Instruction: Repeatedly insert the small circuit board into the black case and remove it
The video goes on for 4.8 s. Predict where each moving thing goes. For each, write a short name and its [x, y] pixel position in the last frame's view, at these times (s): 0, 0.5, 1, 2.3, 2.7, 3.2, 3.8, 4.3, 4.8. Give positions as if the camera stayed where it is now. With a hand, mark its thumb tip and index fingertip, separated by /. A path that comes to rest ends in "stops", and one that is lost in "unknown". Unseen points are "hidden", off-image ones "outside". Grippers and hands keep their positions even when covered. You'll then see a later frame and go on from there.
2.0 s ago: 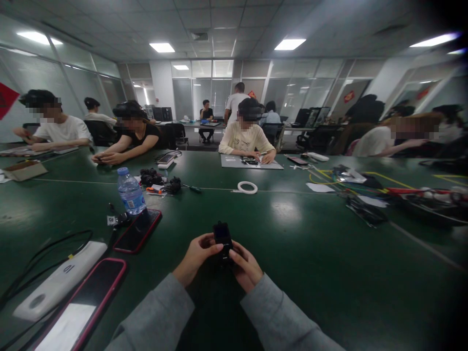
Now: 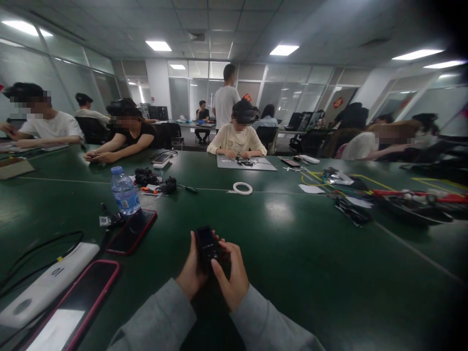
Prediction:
black plastic case: [207, 250] [218, 248] [234, 240] [227, 243] [230, 240] [232, 239] [229, 238] [227, 238] [225, 238]
left hand: [197, 232]/[215, 234] [196, 232]/[216, 234] [192, 227]/[209, 226] [198, 229]/[214, 230] [194, 227]/[211, 229] stops
right hand: [216, 261]/[220, 244] [220, 262]/[229, 239] [236, 246]/[239, 229] [226, 251]/[227, 234] [230, 246]/[233, 232] [231, 247]/[239, 230] [230, 247]/[238, 229] [227, 249]/[234, 229] [225, 249]/[230, 230]

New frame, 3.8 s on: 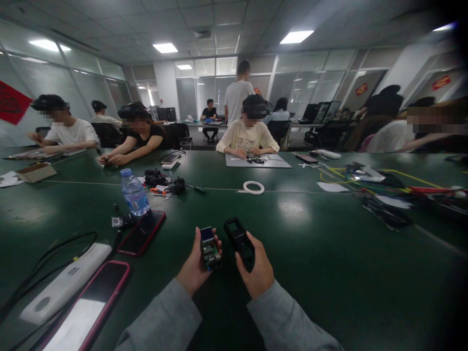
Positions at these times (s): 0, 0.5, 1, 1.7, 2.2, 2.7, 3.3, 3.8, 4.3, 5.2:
black plastic case: [239, 243] [236, 244] [235, 243] [232, 247] [230, 247] [242, 243] [301, 236] hidden hidden hidden
right hand: [240, 253]/[248, 233] [237, 255]/[245, 234] [235, 255]/[240, 235] [233, 254]/[236, 235] [231, 256]/[228, 239] [257, 241]/[252, 232] [300, 238]/[309, 231] unknown

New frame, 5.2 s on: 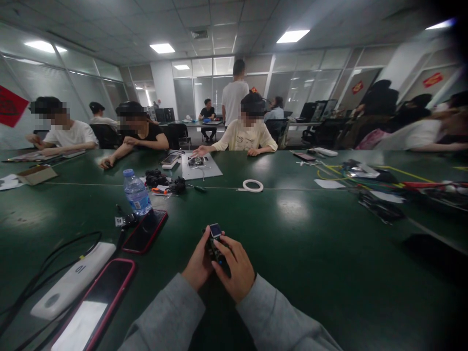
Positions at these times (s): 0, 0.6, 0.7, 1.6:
small green circuit board with screen: [217, 244] [219, 241] [222, 240] [231, 241]
left hand: [209, 229]/[222, 234] [211, 229]/[222, 230] [213, 230]/[222, 229] [219, 235]/[218, 225]
right hand: [216, 261]/[215, 243] [226, 254]/[223, 238] [231, 249]/[228, 236] [240, 240]/[232, 241]

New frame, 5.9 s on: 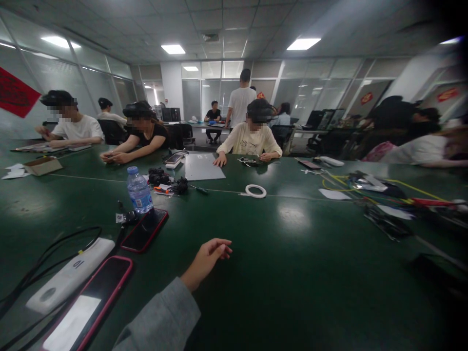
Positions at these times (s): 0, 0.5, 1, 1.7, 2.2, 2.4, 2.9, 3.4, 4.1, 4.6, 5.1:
black plastic case: hidden [273, 246] [232, 248] [231, 248] [233, 251] [235, 253] [222, 259] [224, 261] [226, 259] [258, 249] [243, 254]
left hand: [225, 245]/[231, 244] [229, 249]/[227, 234] [233, 260]/[230, 240] [231, 256]/[227, 243] [233, 256]/[228, 245] [228, 245]/[227, 240] [209, 237]/[230, 242] [206, 238]/[232, 245] [210, 237]/[233, 247] [201, 233]/[218, 232] [200, 232]/[218, 229]

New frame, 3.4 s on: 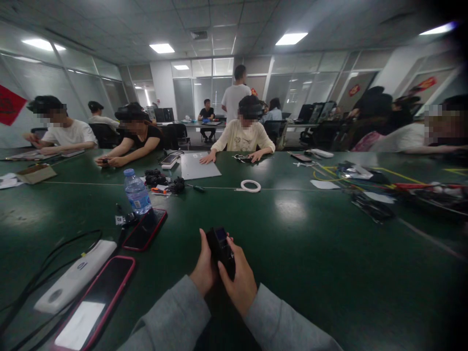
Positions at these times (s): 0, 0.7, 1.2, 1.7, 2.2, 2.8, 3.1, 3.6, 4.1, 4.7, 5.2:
black plastic case: [222, 252] [224, 250] [252, 238] [239, 244] [237, 240] [241, 241] [244, 238] [243, 241] [243, 241] [243, 242] [256, 236]
small green circuit board with screen: hidden hidden [211, 244] [209, 245] [207, 244] [210, 239] [209, 240] [210, 237] [211, 232] [208, 242] [207, 244]
left hand: [204, 232]/[229, 237] [207, 231]/[230, 238] [199, 228]/[215, 226] [198, 227]/[215, 223] [197, 228]/[214, 223] [200, 225]/[211, 227] [206, 227]/[211, 226] [215, 233]/[209, 223] [221, 238]/[210, 223] [200, 224]/[214, 226] [198, 225]/[214, 224]
right hand: [221, 263]/[226, 240] [220, 263]/[226, 243] [246, 249]/[263, 231] [248, 239]/[235, 238] [247, 240]/[241, 233] [247, 239]/[246, 233] [251, 239]/[248, 234] [250, 241]/[251, 231] [244, 246]/[246, 232] [243, 250]/[249, 231] [255, 241]/[266, 227]

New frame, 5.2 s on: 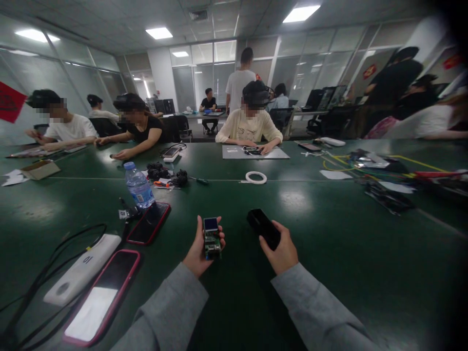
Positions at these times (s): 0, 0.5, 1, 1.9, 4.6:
small green circuit board with screen: [212, 238] [211, 239] [219, 237] [241, 235] hidden
left hand: [203, 218]/[220, 218] [202, 218]/[219, 218] [209, 219]/[224, 222] [206, 219]/[233, 216] [217, 224]/[229, 220]

